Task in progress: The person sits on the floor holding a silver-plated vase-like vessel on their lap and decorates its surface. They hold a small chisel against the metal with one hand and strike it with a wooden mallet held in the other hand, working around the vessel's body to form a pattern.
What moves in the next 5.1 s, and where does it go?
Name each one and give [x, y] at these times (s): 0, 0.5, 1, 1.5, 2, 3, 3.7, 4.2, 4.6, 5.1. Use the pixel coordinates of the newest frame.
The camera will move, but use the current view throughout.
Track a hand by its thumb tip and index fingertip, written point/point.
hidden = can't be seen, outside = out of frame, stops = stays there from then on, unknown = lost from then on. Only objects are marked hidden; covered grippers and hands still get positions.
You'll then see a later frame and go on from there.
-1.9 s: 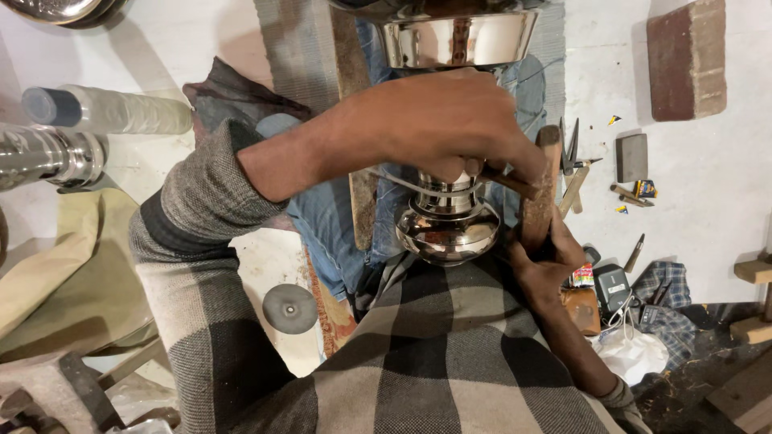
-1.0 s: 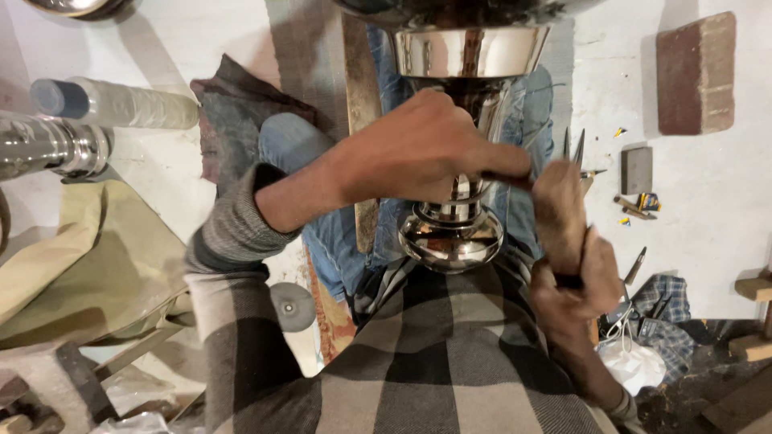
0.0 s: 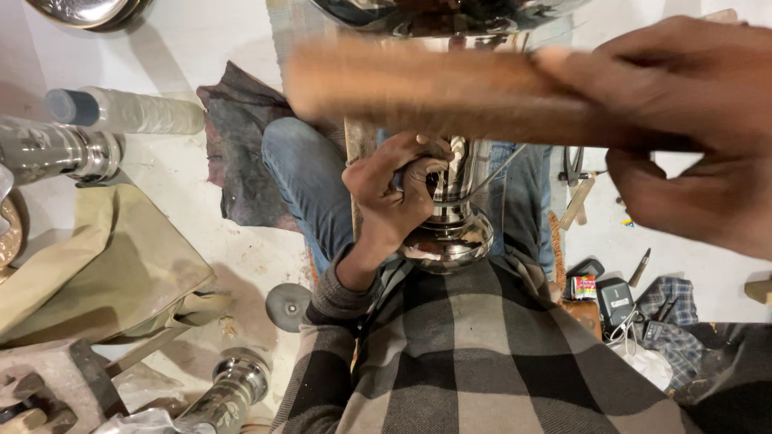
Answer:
wooden mallet stick: [482, 96] [507, 121] [669, 221] [547, 250] [542, 295] [523, 282] [573, 236] [535, 228] [553, 196] [542, 89]
small metal chisel: [432, 154] [462, 166] [492, 178] [492, 210] [478, 225] [465, 226] [511, 185] [499, 203] [503, 171] [443, 140]
left hand: [428, 148]/[429, 147] [435, 169]/[465, 147] [441, 163]/[516, 168] [469, 189]/[509, 205] [460, 192]/[493, 225] [462, 204]/[473, 221] [467, 172]/[523, 175] [471, 175]/[515, 195] [441, 164]/[517, 160] [428, 151]/[444, 128]
right hand: [615, 146]/[546, 81] [620, 160]/[586, 80] [574, 246]/[585, 233] [531, 262]/[542, 267] [522, 253]/[528, 253] [523, 246]/[530, 246] [502, 237]/[507, 235] [512, 234]/[521, 239] [544, 235]/[553, 225] [554, 155]/[574, 141]

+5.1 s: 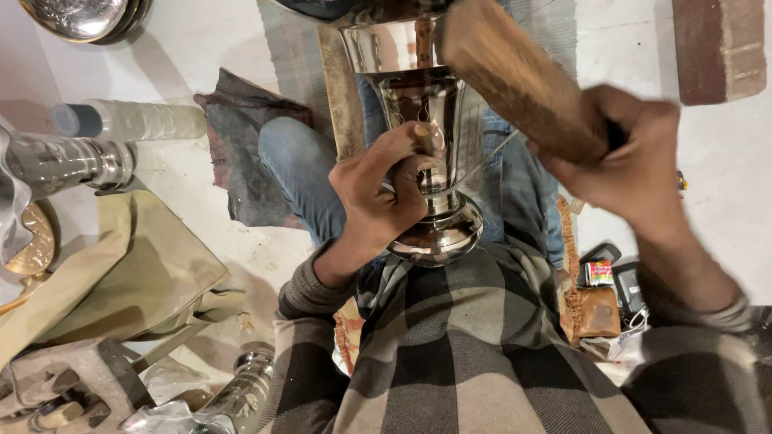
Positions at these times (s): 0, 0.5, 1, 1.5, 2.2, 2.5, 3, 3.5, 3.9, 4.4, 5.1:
wooden mallet stick: [525, 82] [466, 115] [580, 177] [564, 244] [524, 249] [570, 297] [620, 330] [639, 156] [561, 152] [560, 127] [602, 197]
small metal chisel: [422, 142] [452, 154] [479, 164] [488, 206] [478, 217] [470, 223] [406, 117] [376, 72] [449, 77] [475, 82] [493, 136]
left hand: [409, 154]/[420, 130] [410, 166]/[435, 130] [420, 164]/[503, 148] [454, 166]/[503, 191] [463, 184]/[484, 210] [460, 188]/[475, 216] [426, 111]/[433, 103] [392, 81]/[384, 55] [415, 80]/[455, 53] [424, 84]/[480, 58] [457, 97]/[505, 109]
right hand: [540, 149]/[561, 134] [598, 145]/[605, 107] [559, 219]/[562, 223] [512, 230]/[517, 229] [501, 230]/[519, 226] [525, 216]/[537, 219] [520, 238]/[539, 240] [510, 199]/[526, 183] [512, 212]/[520, 204] [528, 202]/[571, 146] [524, 209]/[537, 211]

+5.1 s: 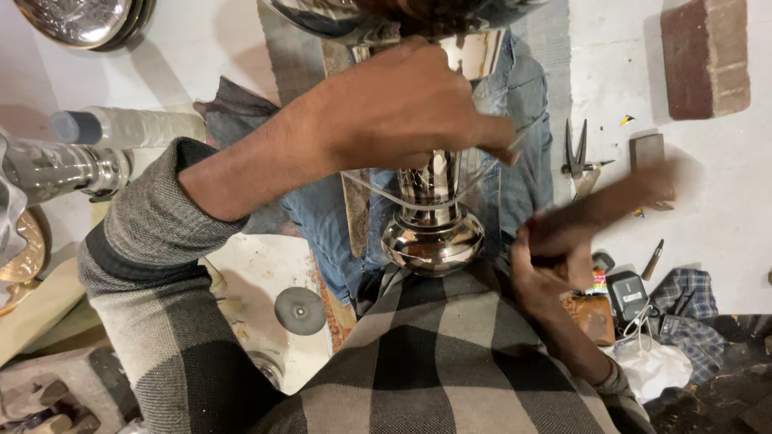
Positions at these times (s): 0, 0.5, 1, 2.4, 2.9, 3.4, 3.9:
wooden mallet stick: [600, 211] [539, 208] [628, 194] [519, 53] [649, 88] [590, 190] [558, 210]
small metal chisel: [497, 152] [486, 164] [476, 126] [449, 87] [476, 106] [493, 139] [483, 164]
left hand: [462, 114]/[508, 126] [452, 129]/[490, 144] [419, 108]/[478, 99] [405, 113]/[434, 76] [422, 109]/[482, 78] [433, 112]/[498, 115] [451, 138]/[499, 146]
right hand: [523, 221]/[536, 224] [526, 235]/[556, 229] [598, 211]/[659, 173] [585, 130]/[572, 21] [625, 161]/[649, 105] [557, 237]/[586, 201] [553, 248]/[583, 227]

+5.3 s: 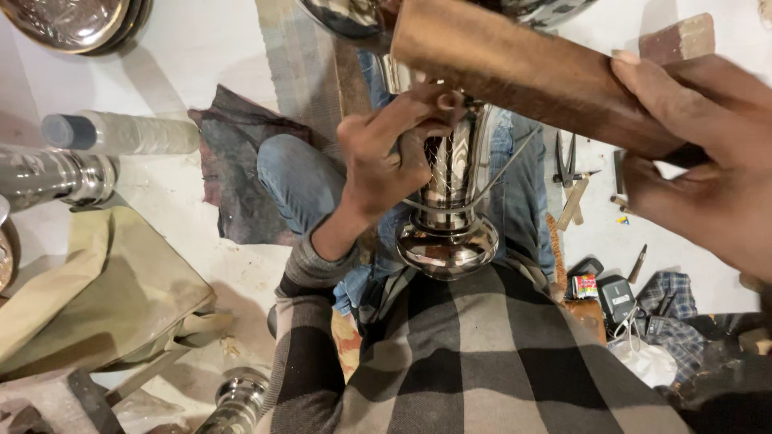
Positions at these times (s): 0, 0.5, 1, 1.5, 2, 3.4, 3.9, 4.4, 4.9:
wooden mallet stick: [543, 82] [635, 82] [544, 82] [535, 114] [617, 226] [492, 79] [478, 34] [560, 74] [552, 78]
small metal chisel: [444, 108] [469, 110] [469, 114] [448, 121] [486, 155] [438, 125] [446, 101] [413, 100] [449, 105]
left hand: [420, 114]/[450, 99] [441, 129]/[474, 85] [423, 122]/[476, 90] [419, 128]/[487, 107] [444, 126]/[505, 148] [417, 124]/[441, 102] [427, 112]/[445, 79] [422, 104]/[429, 83] [419, 102]/[452, 85]
right hand: [636, 164]/[629, 69] [624, 159]/[659, 60] [617, 160]/[622, 83] [612, 190]/[613, 122] [589, 245]/[627, 254] [628, 127]/[574, 15] [596, 122]/outside [592, 167]/[611, 90] [597, 167]/[614, 81]

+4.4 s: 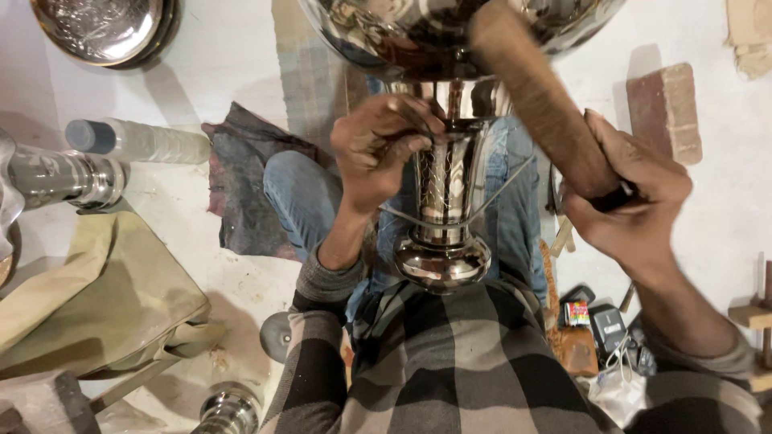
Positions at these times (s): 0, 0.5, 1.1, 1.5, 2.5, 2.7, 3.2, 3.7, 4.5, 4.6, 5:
wooden mallet stick: [549, 108] [541, 111] [509, 108] [482, 103] [690, 200] [631, 254] [561, 203] [597, 244] [570, 247] [545, 222] [583, 227]
small metal chisel: [416, 123] [449, 130] [408, 120] [431, 130] [483, 164] [482, 174] [497, 162] [501, 176] [497, 180] [498, 176] [488, 168]
left hand: [425, 127]/[431, 109] [422, 126]/[451, 112] [412, 131]/[402, 102] [418, 127]/[437, 102] [446, 141]/[496, 146] [456, 143]/[497, 164] [469, 131]/[517, 148] [483, 151]/[515, 169] [479, 150]/[507, 170] [479, 143]/[505, 165] [447, 134]/[499, 149]
right hand: [578, 193]/[593, 124] [582, 192]/[595, 116] [593, 173]/[580, 91] [580, 158]/[542, 75] [596, 222]/[606, 184] [580, 246]/[613, 235] [533, 250]/[561, 215] [537, 245]/[562, 233] [534, 253]/[562, 241] [539, 255]/[568, 237] [553, 251]/[581, 226]

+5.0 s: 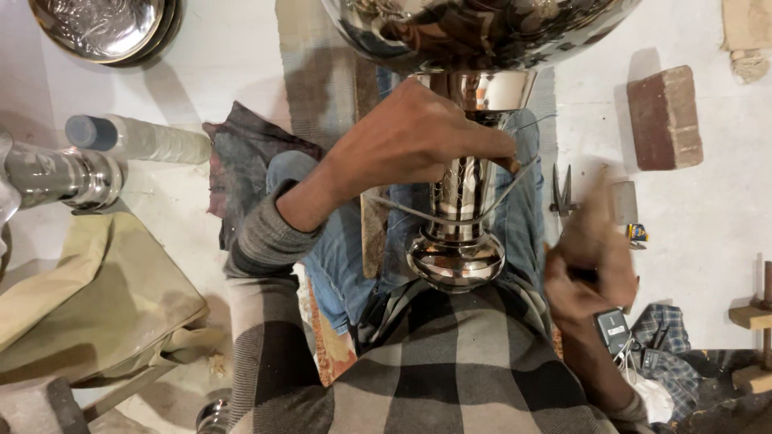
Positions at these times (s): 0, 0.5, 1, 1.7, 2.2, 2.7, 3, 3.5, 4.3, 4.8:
wooden mallet stick: [591, 223] [572, 146] [672, 60] [643, 44] [579, 172] [456, 114] [470, 119] [473, 67] [518, 126] [538, 115]
small metal chisel: [501, 162] [456, 117] [394, 197] [400, 184] [447, 157] [442, 167] [452, 168] [455, 155] [482, 160] [492, 156]
left hand: [458, 127]/[512, 142] [432, 123]/[472, 116] [402, 212]/[390, 185] [406, 194]/[394, 168] [444, 162]/[443, 143] [433, 164]/[442, 155] [445, 161]/[445, 157] [449, 162]/[464, 149] [443, 188]/[484, 154] [453, 185]/[493, 140]
right hand: [561, 248]/[590, 222] [638, 207]/[668, 144] [617, 47]/outside outside [520, 215]/[526, 207] [603, 149]/[519, 83] [627, 138]/[520, 89] [607, 134]/[537, 68] [602, 181]/[606, 112] [601, 193]/[596, 121]

